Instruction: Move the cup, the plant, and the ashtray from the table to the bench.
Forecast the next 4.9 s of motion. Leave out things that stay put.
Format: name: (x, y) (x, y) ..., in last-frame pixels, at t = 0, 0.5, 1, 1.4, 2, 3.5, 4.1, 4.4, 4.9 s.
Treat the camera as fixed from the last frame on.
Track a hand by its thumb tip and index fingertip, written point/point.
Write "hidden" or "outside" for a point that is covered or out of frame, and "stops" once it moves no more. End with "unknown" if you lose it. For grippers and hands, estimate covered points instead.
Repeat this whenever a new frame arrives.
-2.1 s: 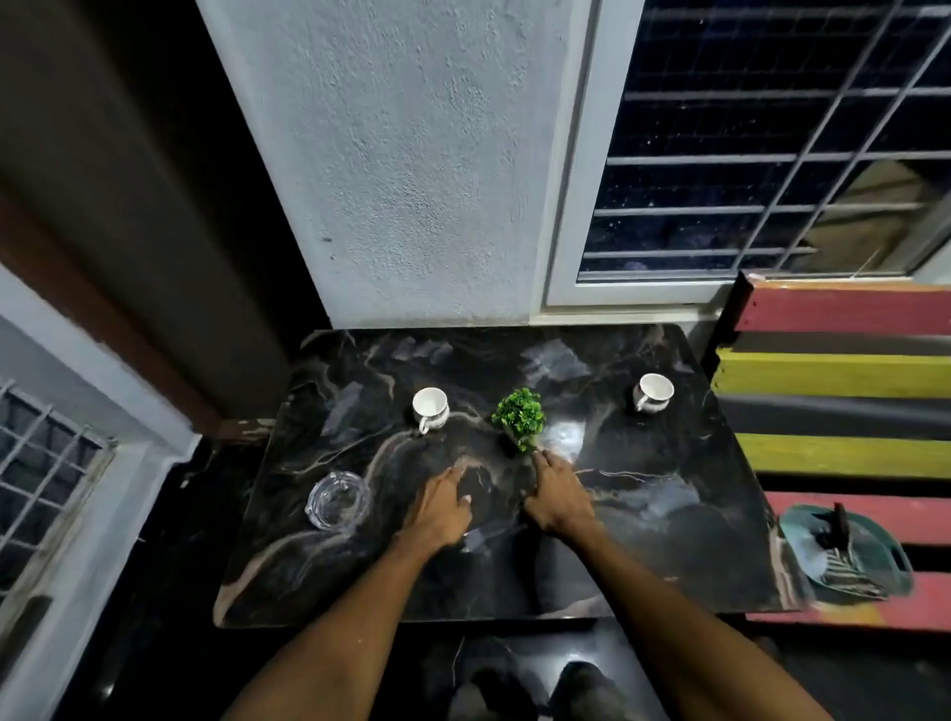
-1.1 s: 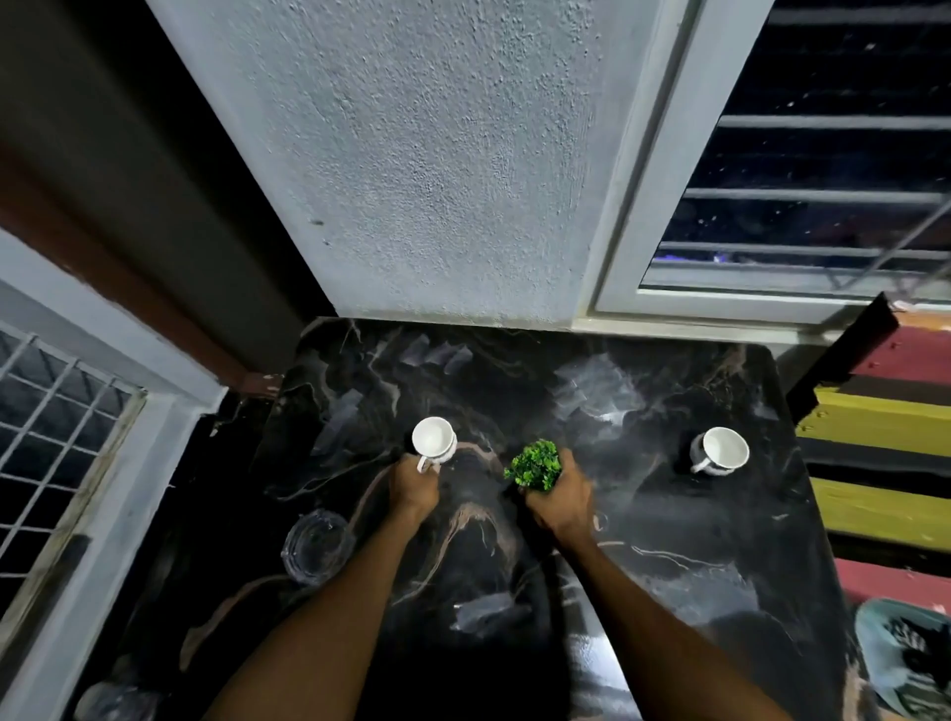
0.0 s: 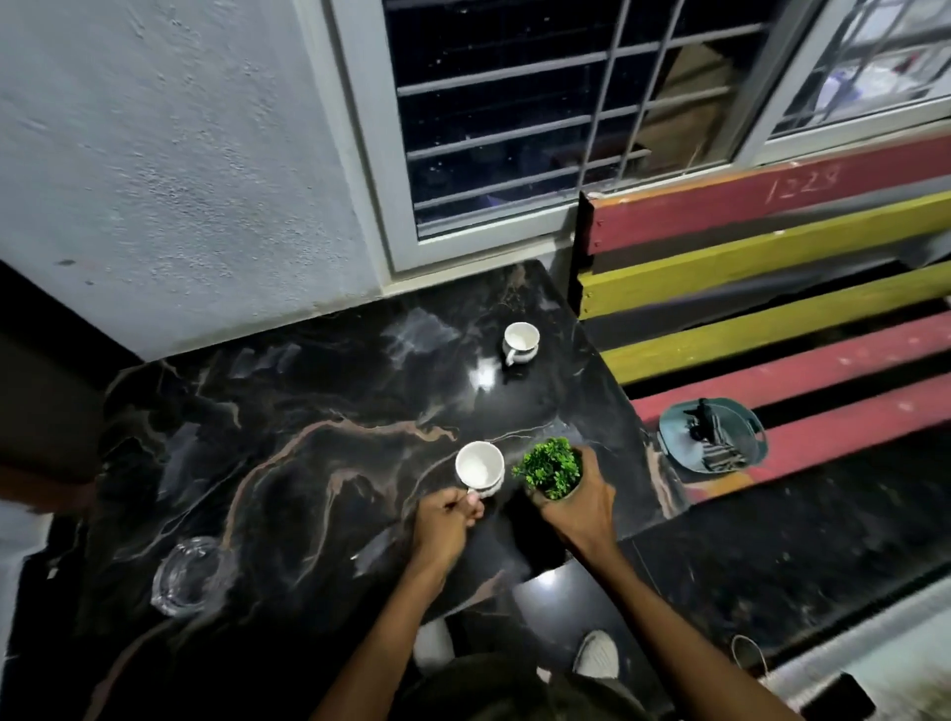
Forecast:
white cup: (480, 468) (626, 446) (654, 368) (653, 340) (614, 352) (607, 363) stops
small green potted plant: (548, 468) (692, 427) (710, 361) (698, 330) (664, 337) (640, 353) stops
left hand: (472, 501)/(481, 508) (622, 477)/(638, 481) (653, 396)/(666, 398) (661, 362)/(667, 370) (622, 364)/(622, 371) (631, 372)/(632, 363) (548, 390)/(557, 366) (513, 369)/(504, 351) (518, 390)/(522, 383)
right hand: (524, 489)/(559, 454) (666, 447)/(694, 412) (685, 379)/(715, 358) (682, 347)/(706, 328) (653, 346)/(664, 343) (668, 357)/(668, 339) (572, 350)/(568, 321) (526, 361)/(533, 321) (520, 377)/(517, 343)

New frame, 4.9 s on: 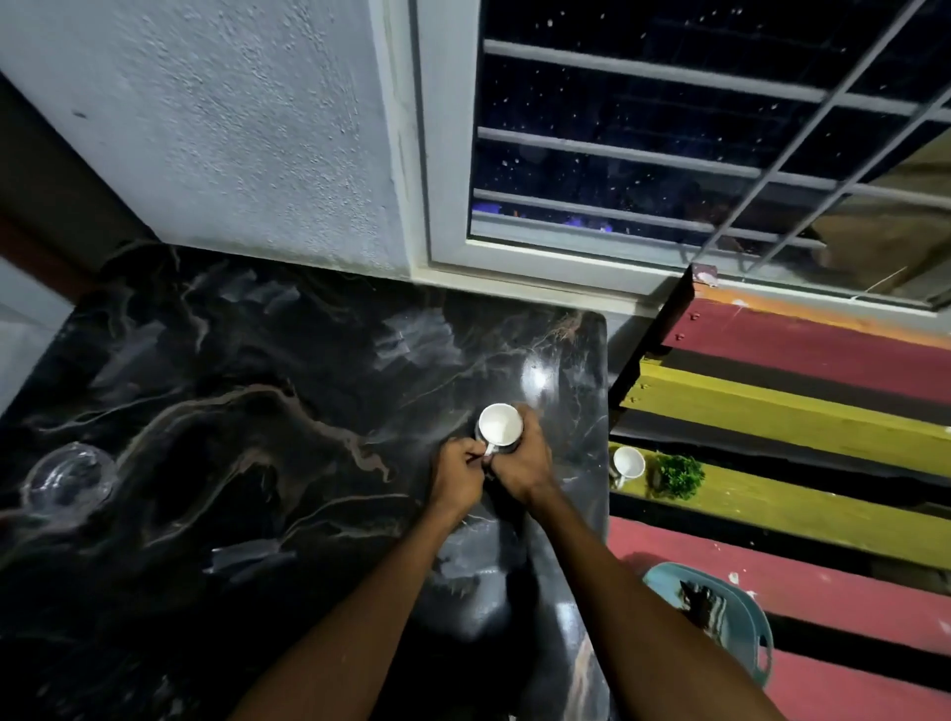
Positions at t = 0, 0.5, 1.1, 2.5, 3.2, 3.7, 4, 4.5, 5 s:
white cup: (499, 427) (358, 509) (168, 518) (268, 497) (674, 668) (820, 641) (863, 605) (849, 539) (802, 515)
clear glass ashtray: (68, 483) (68, 483) (68, 483) (177, 502) (565, 622) (726, 586) (767, 560) (781, 526) (743, 503)
left hand: (476, 465)/(486, 460) (345, 548)/(360, 558) (159, 561)/(172, 560) (148, 537)/(147, 534) (531, 648)/(527, 633) (692, 590)/(702, 584) (739, 563)/(738, 555) (769, 537)/(762, 532) (734, 510)/(724, 510)
right hand: (482, 455)/(505, 411) (347, 557)/(354, 497) (146, 563)/(148, 513) (230, 534)/(262, 480) (637, 693)/(681, 649) (785, 652)/(829, 626) (836, 615)/(871, 590) (837, 556)/(852, 528) (789, 524)/(805, 503)

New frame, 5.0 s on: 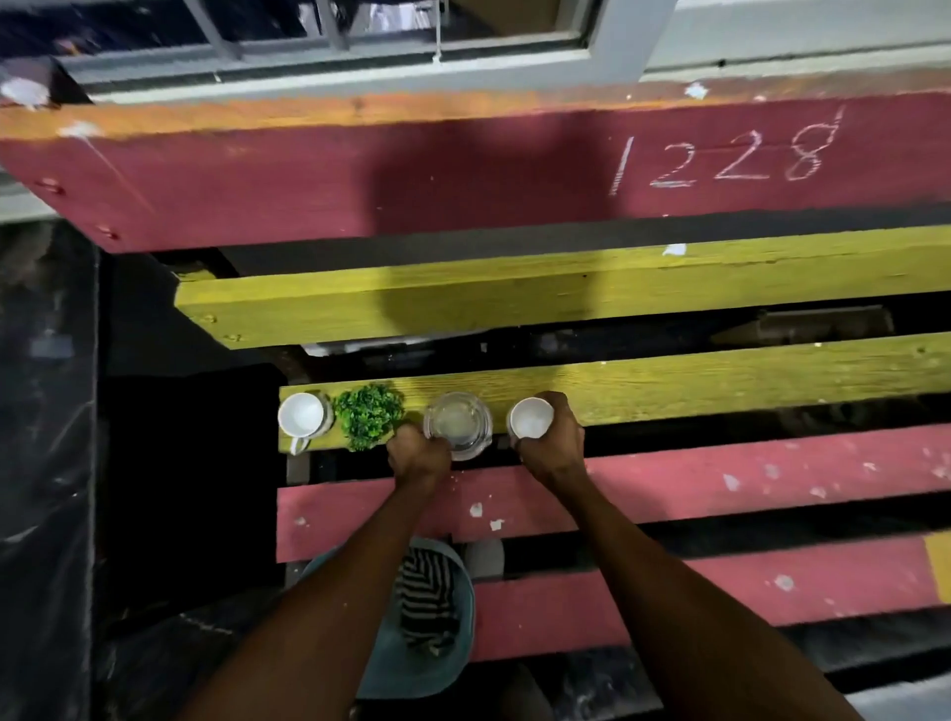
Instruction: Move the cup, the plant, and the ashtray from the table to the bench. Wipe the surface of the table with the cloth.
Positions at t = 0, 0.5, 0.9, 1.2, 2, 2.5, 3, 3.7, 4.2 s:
white cup: (530, 419) (529, 399) stops
clear glass ashtray: (458, 425) (469, 404) stops
white spray bottle with black nozzle: (337, 617) (337, 617) (337, 617) (337, 617) (337, 617) (337, 617) (348, 624) (301, 681) outside
striped cloth: (426, 599) (426, 599) (426, 599) (426, 599) (426, 599) (423, 577) (406, 596) (395, 610) outside
left hand: (440, 442)/(436, 442) (448, 420)/(436, 415) (447, 415)/(436, 407) (455, 424)/(446, 416) (337, 629)/(333, 584) (346, 661)/(350, 572) (355, 661)/(353, 566) (325, 644)/(311, 633) outside
right hand: (511, 438)/(537, 401) (517, 421)/(536, 384) (520, 418)/(540, 382) (521, 428)/(560, 387) (429, 644)/(442, 597) (406, 638)/(449, 583) (412, 608)/(410, 605) (373, 623)/(386, 602) outside

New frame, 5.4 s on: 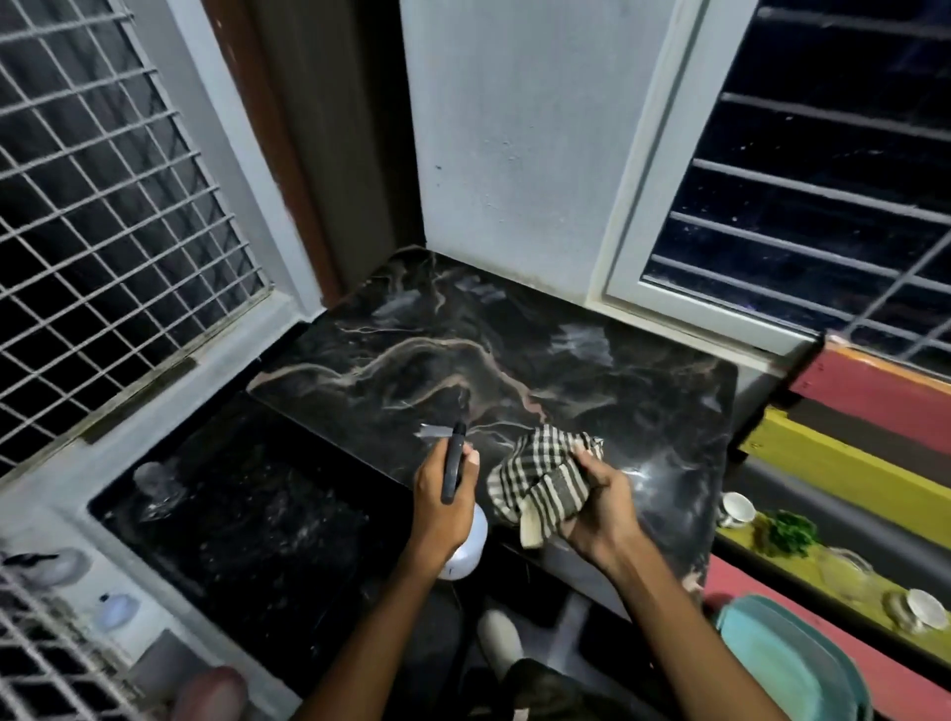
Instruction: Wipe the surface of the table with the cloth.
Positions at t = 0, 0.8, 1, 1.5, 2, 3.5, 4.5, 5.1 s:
white spray bottle with black nozzle: (459, 513) (296, 408) (254, 398) (210, 384) (217, 375) (237, 363) (300, 292) (315, 267)
striped cloth: (541, 480) (404, 354) (375, 389) (384, 398) (394, 391) (373, 353) (404, 355) (336, 357)
left hand: (471, 452)/(474, 458) (320, 376)/(326, 366) (292, 373)/(295, 367) (263, 370)/(267, 379) (266, 362)/(279, 364) (282, 348)/(289, 345) (342, 297)/(337, 301) (343, 286)/(340, 286)
right hand: (571, 451)/(537, 456) (395, 371)/(399, 366) (346, 408)/(378, 386) (372, 387)/(404, 373) (375, 382)/(409, 373) (347, 349)/(371, 333) (391, 350)/(420, 339) (333, 354)/(361, 362)

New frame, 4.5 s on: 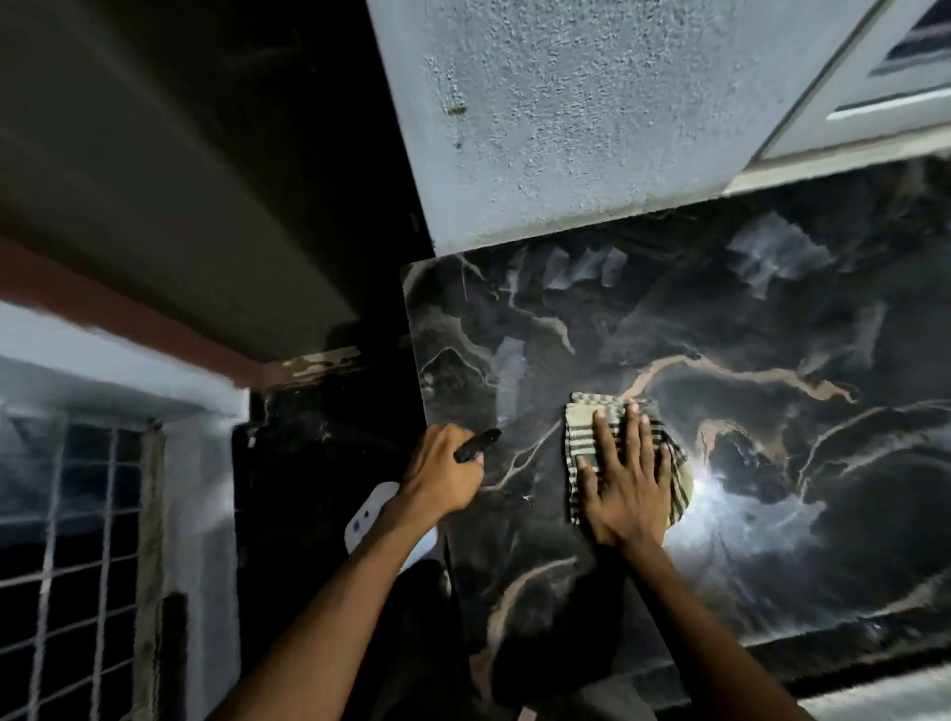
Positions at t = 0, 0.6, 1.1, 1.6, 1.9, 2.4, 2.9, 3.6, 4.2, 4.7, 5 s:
white spray bottle with black nozzle: (410, 508) (371, 441) (361, 402) (336, 348) (343, 312) (344, 276) (338, 263) (350, 265) (349, 271) (345, 271) (385, 294)
striped cloth: (624, 459) (557, 548) (571, 466) (511, 403) (544, 475) (490, 339) (561, 292) (624, 267) (565, 284) (470, 331) (520, 526)
left hand: (466, 453)/(463, 464) (439, 429)/(440, 437) (425, 379)/(433, 375) (398, 329)/(403, 332) (406, 308)/(408, 312) (406, 275)/(411, 282) (399, 264)/(413, 263) (408, 265)/(417, 268) (406, 273)/(410, 276) (408, 277)/(406, 283) (441, 309)/(442, 313)
right hand: (588, 461)/(607, 414) (530, 539)/(581, 517) (542, 441)/(595, 432) (479, 398)/(516, 371) (532, 435)/(578, 460) (468, 328)/(505, 311) (530, 264)/(570, 261) (594, 236)/(632, 232) (534, 261)/(574, 255) (438, 320)/(476, 298) (496, 490)/(541, 505)

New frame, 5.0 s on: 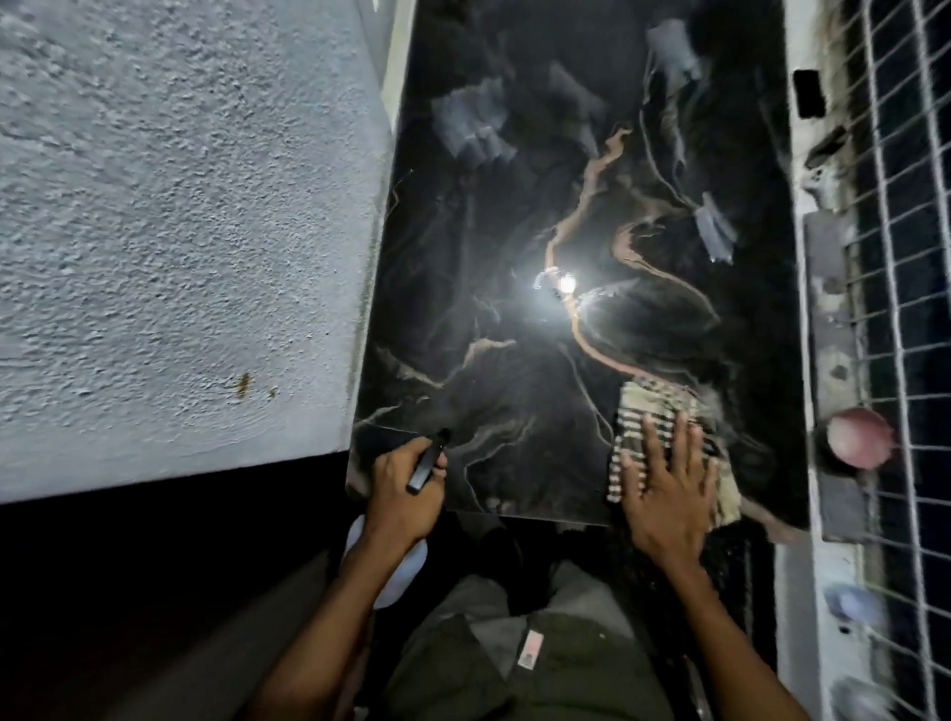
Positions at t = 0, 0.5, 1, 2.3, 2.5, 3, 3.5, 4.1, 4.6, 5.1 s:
white spray bottle with black nozzle: (395, 535) (444, 503) (503, 470) (518, 384) (487, 365) (441, 393) (421, 386) (520, 345) (565, 330) (565, 318)
striped cloth: (670, 452) (557, 445) (636, 394) (678, 376) (682, 372) (608, 320) (535, 315) (560, 308) (748, 236) (698, 271)
left hand: (431, 469)/(439, 470) (492, 437)/(492, 437) (547, 410)/(549, 414) (564, 323)/(556, 337) (541, 314)/(546, 321) (485, 334)/(501, 331) (461, 323)/(468, 323) (568, 297)/(564, 304) (605, 285)/(620, 286) (598, 273)/(613, 273)
right hand: (629, 465)/(650, 425) (528, 469)/(538, 418) (585, 395)/(619, 358) (641, 408)/(654, 356) (641, 398)/(669, 345) (565, 301)/(599, 265) (504, 320)/(509, 272) (520, 336)/(527, 285) (710, 212)/(745, 192) (664, 273)/(680, 237)

